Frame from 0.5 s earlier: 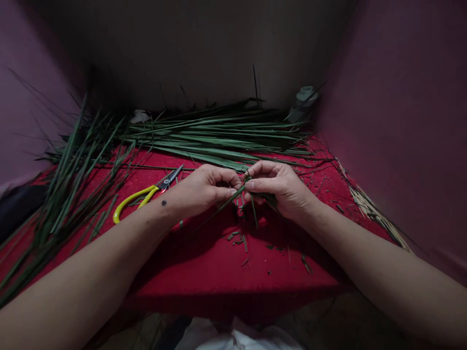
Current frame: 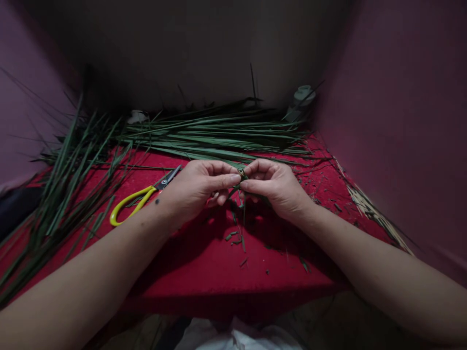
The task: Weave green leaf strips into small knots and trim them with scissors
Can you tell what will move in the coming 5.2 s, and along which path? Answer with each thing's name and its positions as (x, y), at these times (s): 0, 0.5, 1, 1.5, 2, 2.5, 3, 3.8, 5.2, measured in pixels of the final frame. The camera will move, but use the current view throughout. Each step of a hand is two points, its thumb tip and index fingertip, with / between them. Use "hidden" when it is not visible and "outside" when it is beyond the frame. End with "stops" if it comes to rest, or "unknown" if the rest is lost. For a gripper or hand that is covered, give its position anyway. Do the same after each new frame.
woven green leaf strip knot: (242, 180) (239, 182) (215, 165) (214, 164) (211, 169) (214, 171) (217, 171) (223, 183) (231, 190)
left hand: (243, 179)/(241, 179) (242, 177)/(233, 188) (214, 155)/(207, 159) (211, 151)/(213, 155) (209, 152)/(207, 158) (212, 153)/(209, 161) (211, 156)/(212, 159) (215, 169)/(219, 168) (223, 188)/(239, 166)
right hand: (240, 185)/(245, 178) (235, 189)/(242, 171) (243, 188)/(247, 194) (231, 190)/(241, 200) (232, 208)/(240, 220) (251, 225)/(257, 240) (260, 232)/(264, 246) (267, 237)/(266, 245) (234, 176)/(232, 182)

